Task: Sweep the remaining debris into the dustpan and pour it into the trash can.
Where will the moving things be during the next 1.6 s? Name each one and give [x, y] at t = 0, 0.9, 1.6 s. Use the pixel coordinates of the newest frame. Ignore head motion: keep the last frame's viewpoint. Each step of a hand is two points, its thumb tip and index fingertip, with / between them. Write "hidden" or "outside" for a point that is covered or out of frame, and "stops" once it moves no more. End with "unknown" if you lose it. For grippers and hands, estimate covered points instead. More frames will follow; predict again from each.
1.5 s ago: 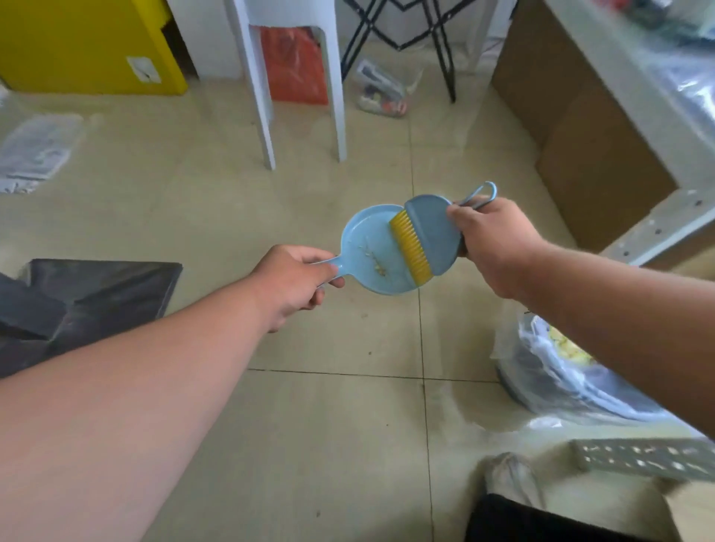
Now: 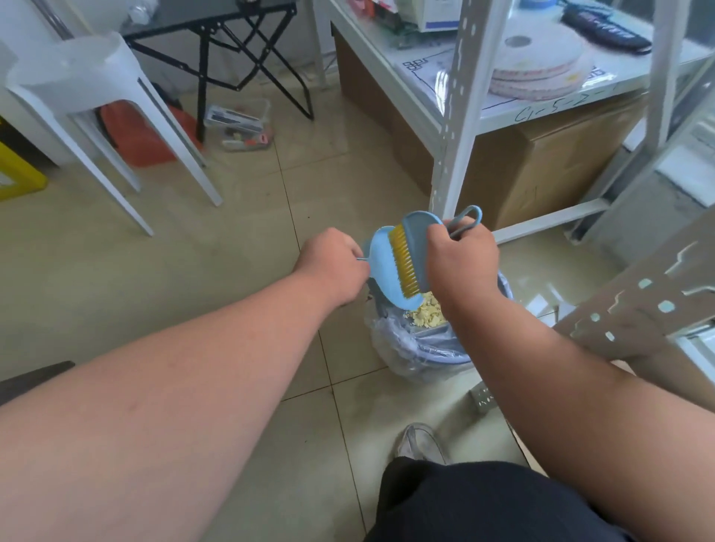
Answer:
small round blue dustpan: [387, 268] [173, 373] [250, 417]
blue hand brush with yellow bristles: [418, 250] [180, 346] [238, 405]
left hand: [352, 269]/[363, 275] [137, 400]/[142, 396] [222, 442]/[234, 429]
right hand: [443, 231]/[440, 245] [169, 318]/[176, 313] [237, 417]/[236, 413]

